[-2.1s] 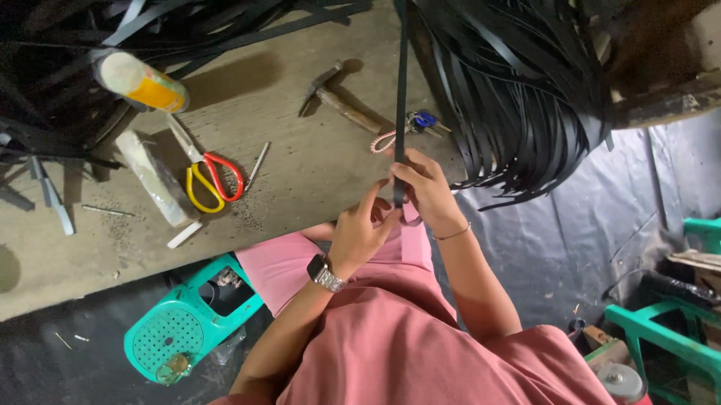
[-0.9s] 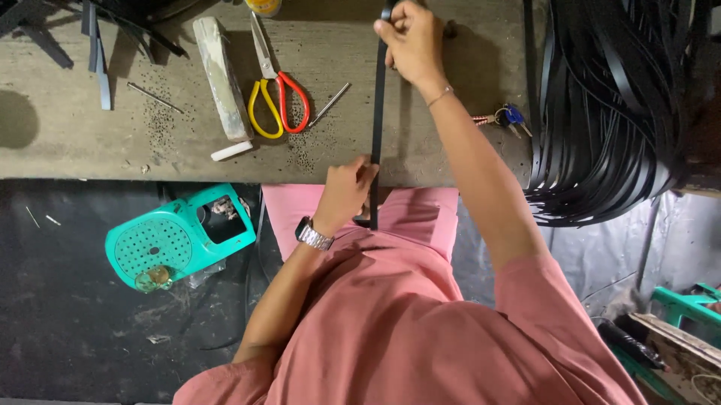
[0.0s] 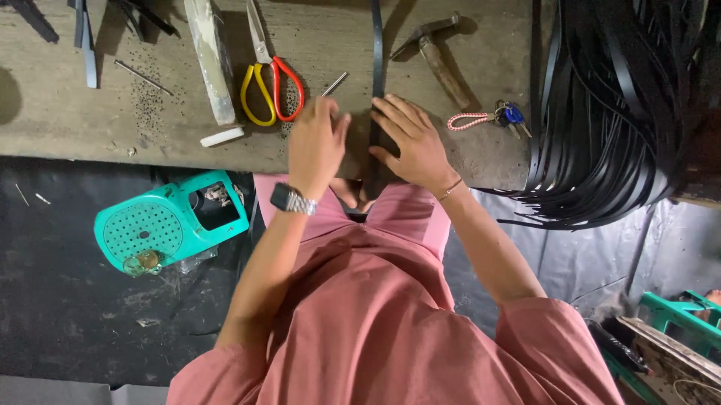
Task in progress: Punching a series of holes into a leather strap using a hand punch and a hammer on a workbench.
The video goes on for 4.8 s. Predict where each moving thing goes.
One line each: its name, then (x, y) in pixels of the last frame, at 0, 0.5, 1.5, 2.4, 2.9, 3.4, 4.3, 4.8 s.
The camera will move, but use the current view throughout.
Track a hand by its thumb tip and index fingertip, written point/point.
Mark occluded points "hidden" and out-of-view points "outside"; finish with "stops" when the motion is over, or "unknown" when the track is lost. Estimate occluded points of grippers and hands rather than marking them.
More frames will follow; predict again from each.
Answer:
thin metal hole punch: (331, 88) (336, 82) (358, 111) (367, 121) (377, 124) (379, 125) (377, 121) (368, 110)
wooden-handled hammer: (437, 61) (437, 61) (437, 61) (437, 61) (444, 67) (414, 135) (438, 88) (438, 88)
left hand: (350, 118)/(338, 113) (329, 93)/(324, 93) (366, 108)/(366, 114) (370, 121)/(376, 129) (377, 127)/(377, 133) (376, 125)/(375, 137) (376, 125)/(376, 133) (377, 116)/(373, 126)
right hand: (366, 147)/(371, 113) (366, 156)/(377, 105) (369, 152)/(378, 102) (374, 148)/(378, 102) (437, 80)/(449, 82) (416, 162)/(432, 156) (391, 120)/(390, 103) (365, 143)/(382, 122)

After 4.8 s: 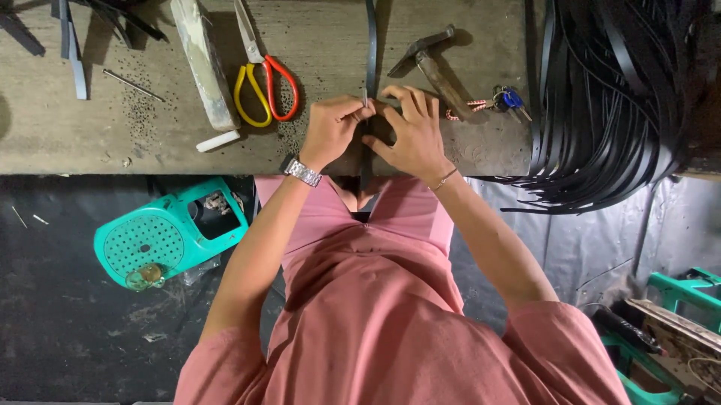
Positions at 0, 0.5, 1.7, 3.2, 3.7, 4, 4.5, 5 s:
thin metal hole punch: (365, 101) (360, 98) (372, 108) (351, 91) (355, 93) (357, 95) (364, 102) (368, 104)
wooden-handled hammer: (435, 74) (435, 74) (419, 113) (438, 71) (438, 71) (438, 71) (438, 63) (403, 106)
left hand: (375, 107)/(371, 117) (368, 98)/(370, 105) (372, 109)/(369, 119) (355, 91)/(361, 98) (359, 97)/(363, 102) (361, 98)/(365, 104) (362, 111)/(370, 110) (360, 107)/(367, 114)
right hand: (364, 136)/(380, 113) (364, 146)/(376, 115) (417, 135)/(427, 126) (361, 141)/(372, 111) (360, 141)/(374, 113) (360, 141)/(373, 111) (441, 79)/(456, 70) (402, 129)/(423, 127)

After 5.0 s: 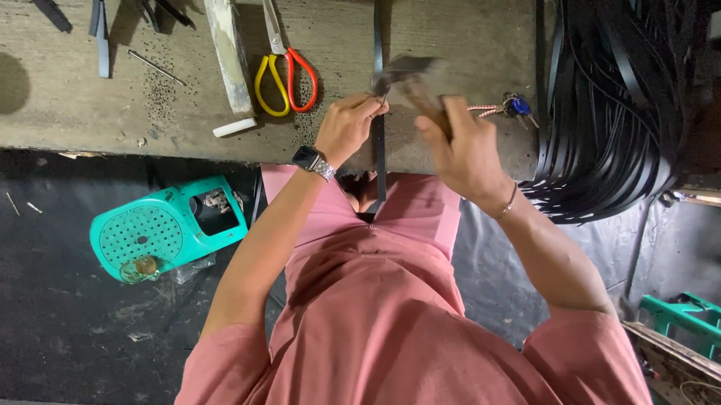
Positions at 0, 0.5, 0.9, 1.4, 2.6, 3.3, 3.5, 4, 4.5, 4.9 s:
thin metal hole punch: (383, 101) (384, 101) (383, 102) (366, 85) (377, 96) (379, 101) (381, 99) (379, 99) (364, 88) (367, 87)
wooden-handled hammer: (422, 99) (465, 63) (459, 61) (459, 61) (462, 55) (421, 99) (456, 63) stops
left hand: (375, 104)/(381, 110) (378, 105)/(383, 109) (375, 106)/(382, 110) (370, 85)/(376, 93) (373, 102)/(381, 102) (374, 102)/(379, 107) (376, 101)/(381, 107) (377, 101)/(378, 106) (367, 90)/(373, 96) (369, 91)/(375, 97)
right hand: (419, 122)/(438, 123) (456, 81)/(474, 69) (387, 118)/(386, 87) (375, 134)/(388, 109) (461, 70)/(471, 79) (424, 122)/(441, 126) (452, 84)/(465, 82) (370, 127)/(378, 90) (368, 140)/(378, 97) (367, 141)/(381, 100)

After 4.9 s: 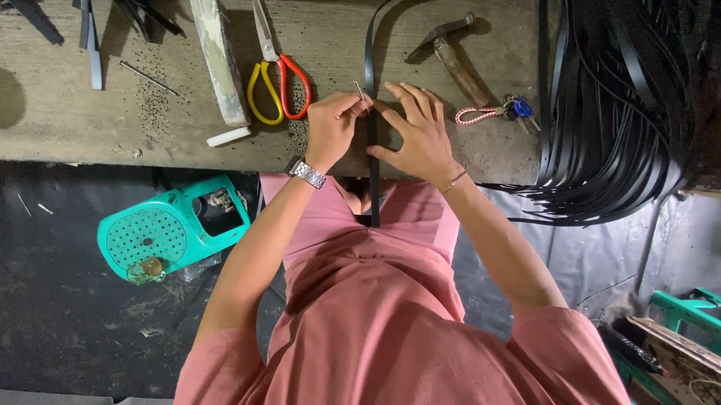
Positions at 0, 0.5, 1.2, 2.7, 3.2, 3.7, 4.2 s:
thin metal hole punch: (362, 96) (363, 95) (372, 103) (375, 105) (361, 92) stops
left hand: (364, 100)/(371, 105) (365, 100)/(371, 106) (361, 111)/(375, 110) (372, 112)/(375, 111) (367, 100)/(369, 108) (361, 100)/(366, 103) (361, 101)/(368, 106)
right hand: (363, 150)/(377, 108) (363, 149)/(377, 108) (446, 82)/(465, 56) (415, 96)/(422, 68) (368, 144)/(372, 110) (365, 153)/(372, 106) (362, 158)/(374, 110)

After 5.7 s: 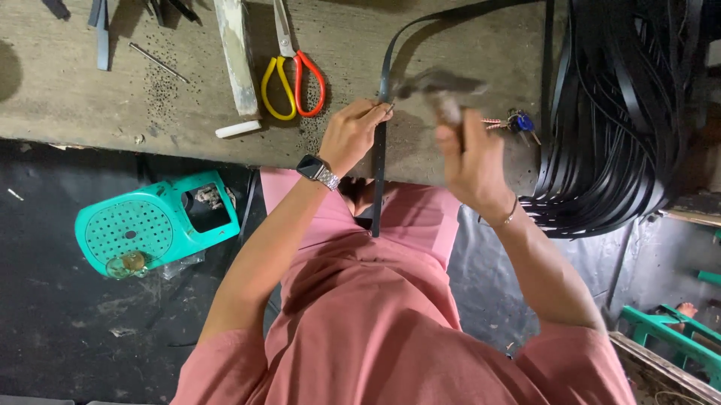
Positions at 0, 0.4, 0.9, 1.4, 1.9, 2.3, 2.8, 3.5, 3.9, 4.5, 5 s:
thin metal hole punch: (390, 108) (387, 110) (388, 107) (369, 89) (372, 96) (375, 98) (381, 102) (382, 105) (386, 107) (387, 106) (356, 85)
wooden-handled hammer: (447, 109) (445, 113) (463, 77) (470, 83) (470, 83) (470, 83) (470, 83) (458, 85) (469, 116) (464, 83) (469, 89)
left hand: (382, 113)/(385, 115) (382, 113)/(385, 115) (385, 115)/(388, 111) (369, 92)/(377, 100) (374, 98)/(380, 104) (377, 102)/(383, 105) (379, 106)/(384, 112) (382, 111)/(385, 112) (383, 112)/(383, 116) (377, 112)/(385, 115) (361, 93)/(371, 101)
right hand: (442, 128)/(453, 131) (433, 137)/(444, 137) (456, 94)/(467, 71) (369, 142)/(381, 101) (368, 155)/(383, 100) (368, 154)/(385, 105) (369, 154)/(385, 101) (455, 102)/(464, 110) (451, 134)/(456, 130) (454, 97)/(464, 81) (371, 134)/(382, 107)

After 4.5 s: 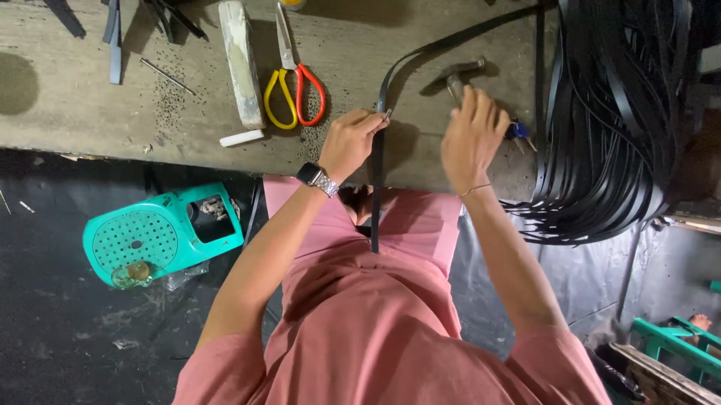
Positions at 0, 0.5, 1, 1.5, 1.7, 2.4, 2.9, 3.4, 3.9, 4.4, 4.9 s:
thin metal hole punch: (386, 116) (356, 97) (368, 105) (373, 107) (374, 105) (380, 112) (380, 119) (382, 110) (384, 116) (361, 99) (386, 129)
wooden-handled hammer: (460, 92) (463, 98) (463, 98) (463, 98) (463, 98) (461, 93) (420, 122) (434, 107) (460, 101) stops
left hand: (377, 122)/(384, 125) (360, 104)/(370, 111) (370, 107)/(376, 110) (375, 112)/(380, 114) (375, 112)/(381, 115) (374, 122)/(383, 119) (374, 119)/(384, 120) (378, 119)/(383, 120) (377, 122)/(380, 126) (357, 101)/(367, 114) (376, 137)/(377, 139)
right hand: (450, 106)/(460, 91) (371, 143)/(381, 117) (370, 148)/(383, 105) (370, 153)/(385, 120) (372, 154)/(383, 115) (456, 107)/(472, 93) (412, 142)/(427, 127) (425, 126)/(439, 112) (375, 135)/(386, 109) (367, 151)/(380, 114) (404, 76)/(415, 92)

